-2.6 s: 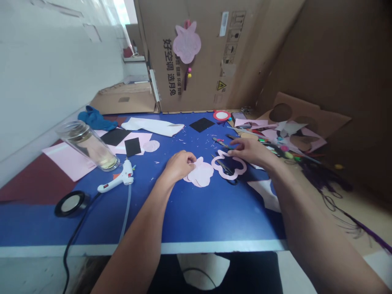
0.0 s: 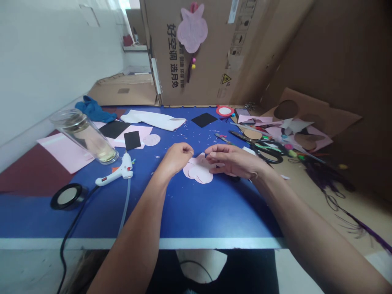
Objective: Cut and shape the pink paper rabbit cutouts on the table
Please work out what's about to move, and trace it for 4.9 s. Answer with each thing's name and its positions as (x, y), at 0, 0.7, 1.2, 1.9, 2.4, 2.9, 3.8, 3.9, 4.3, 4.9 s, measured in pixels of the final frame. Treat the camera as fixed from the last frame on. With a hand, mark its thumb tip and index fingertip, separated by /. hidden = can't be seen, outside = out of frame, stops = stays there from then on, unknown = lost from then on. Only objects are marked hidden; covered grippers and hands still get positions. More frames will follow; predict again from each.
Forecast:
left hand: (192, 154)/(195, 155) (186, 163)/(194, 157) (189, 161)/(193, 158) (193, 159)/(195, 155) (197, 164)/(197, 154) (192, 157)/(202, 157) (193, 166)/(203, 170) stops
right hand: (209, 156)/(207, 153) (218, 160)/(210, 156) (215, 160)/(210, 160) (214, 160)/(209, 162) (214, 160)/(208, 161) (214, 161)/(208, 161) (213, 162)/(210, 154) (213, 163)/(211, 154) (208, 163)/(209, 156) (209, 166)/(210, 157)

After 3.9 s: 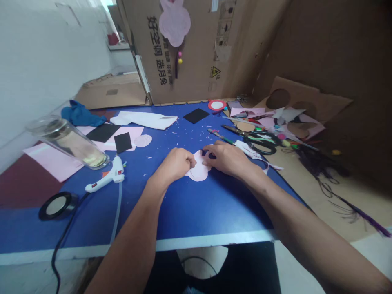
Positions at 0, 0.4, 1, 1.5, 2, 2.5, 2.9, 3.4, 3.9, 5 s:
pink paper rabbit outline ring: hidden hidden hidden hidden (224, 159) (224, 159) (222, 159) (221, 160) (211, 163) (210, 152)
left hand: (185, 165)/(196, 168) (186, 165)/(196, 169) (186, 167)/(197, 170) (180, 157)/(191, 156) (186, 163)/(196, 164) (186, 164)/(196, 165) (187, 164)/(196, 166) (187, 164)/(196, 166) (212, 154)/(211, 146) (201, 145)/(196, 143)
right hand: (206, 160)/(204, 151) (201, 161)/(202, 153) (202, 163)/(203, 154) (202, 164)/(204, 154) (218, 145)/(217, 139) (226, 147)/(223, 143) (214, 148)/(210, 144) (214, 147)/(216, 148) (210, 144)/(215, 145) (210, 140)/(209, 137)

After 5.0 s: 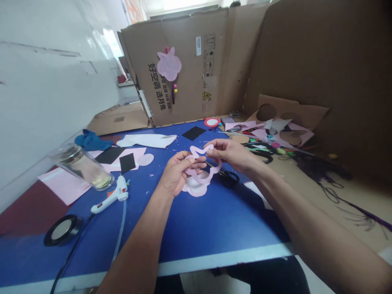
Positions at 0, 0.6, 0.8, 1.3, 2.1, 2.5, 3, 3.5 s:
pink paper rabbit outline ring: (205, 164) (203, 166) (188, 157) (181, 156) (179, 158) (178, 161) (183, 169) (183, 172)
black-handled scissors: (225, 175) (225, 175) (225, 175) (217, 168) (205, 150) (190, 161) (218, 174) hidden
left hand: (197, 159)/(193, 157) (194, 156)/(199, 158) (183, 150)/(187, 149) (173, 148)/(180, 147) (174, 149)/(181, 149) (176, 150)/(181, 151) (182, 156)/(190, 158) (186, 159)/(193, 163)
right hand: (205, 154)/(205, 151) (205, 153)/(205, 154) (217, 159)/(216, 157) (225, 176)/(221, 171) (207, 155)/(205, 148) (195, 174)/(189, 162) (220, 183)/(210, 176) unknown

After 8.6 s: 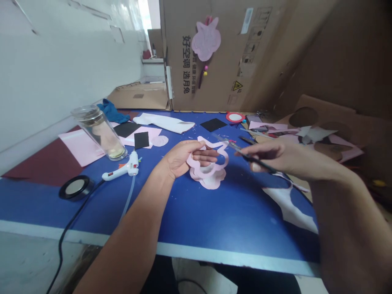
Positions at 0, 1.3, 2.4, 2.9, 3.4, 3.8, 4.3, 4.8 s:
pink paper rabbit outline ring: (208, 158) (211, 159) (211, 151) (211, 152) (214, 151) (212, 165) (211, 169) (210, 170)
left hand: (206, 144)/(210, 148) (207, 147)/(216, 150) (205, 145)/(211, 142) (205, 145)/(211, 143) (204, 147)/(206, 144) (204, 162)/(208, 159) (202, 165)/(208, 163) (198, 164)/(206, 160)

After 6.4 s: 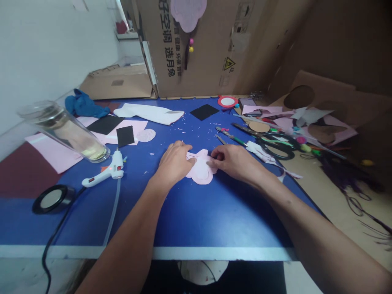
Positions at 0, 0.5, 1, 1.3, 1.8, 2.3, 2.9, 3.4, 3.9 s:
pink paper rabbit outline ring: (200, 167) (199, 167) (200, 169) (200, 169) (200, 168) (198, 167) (198, 166) (201, 154) (202, 152)
layered solid pink paper rabbit cutout: (200, 169) (199, 170) (199, 171) (200, 171) (199, 170) (198, 170) (198, 169) (200, 156) (202, 154)
left hand: (193, 159)/(194, 149) (190, 159)/(193, 150) (193, 160)/(194, 150) (194, 164)/(195, 151) (194, 163)/(195, 152) (194, 163)/(195, 152) (193, 161)/(194, 151) (194, 136)/(197, 137) (202, 144)/(200, 140)
right hand: (211, 162)/(212, 161) (209, 164)/(211, 162) (209, 158)/(209, 154) (211, 157)/(208, 150) (211, 152)/(209, 146) (208, 155)/(208, 145) (204, 162)/(201, 145) (210, 148)/(211, 130) (209, 149)/(207, 135)

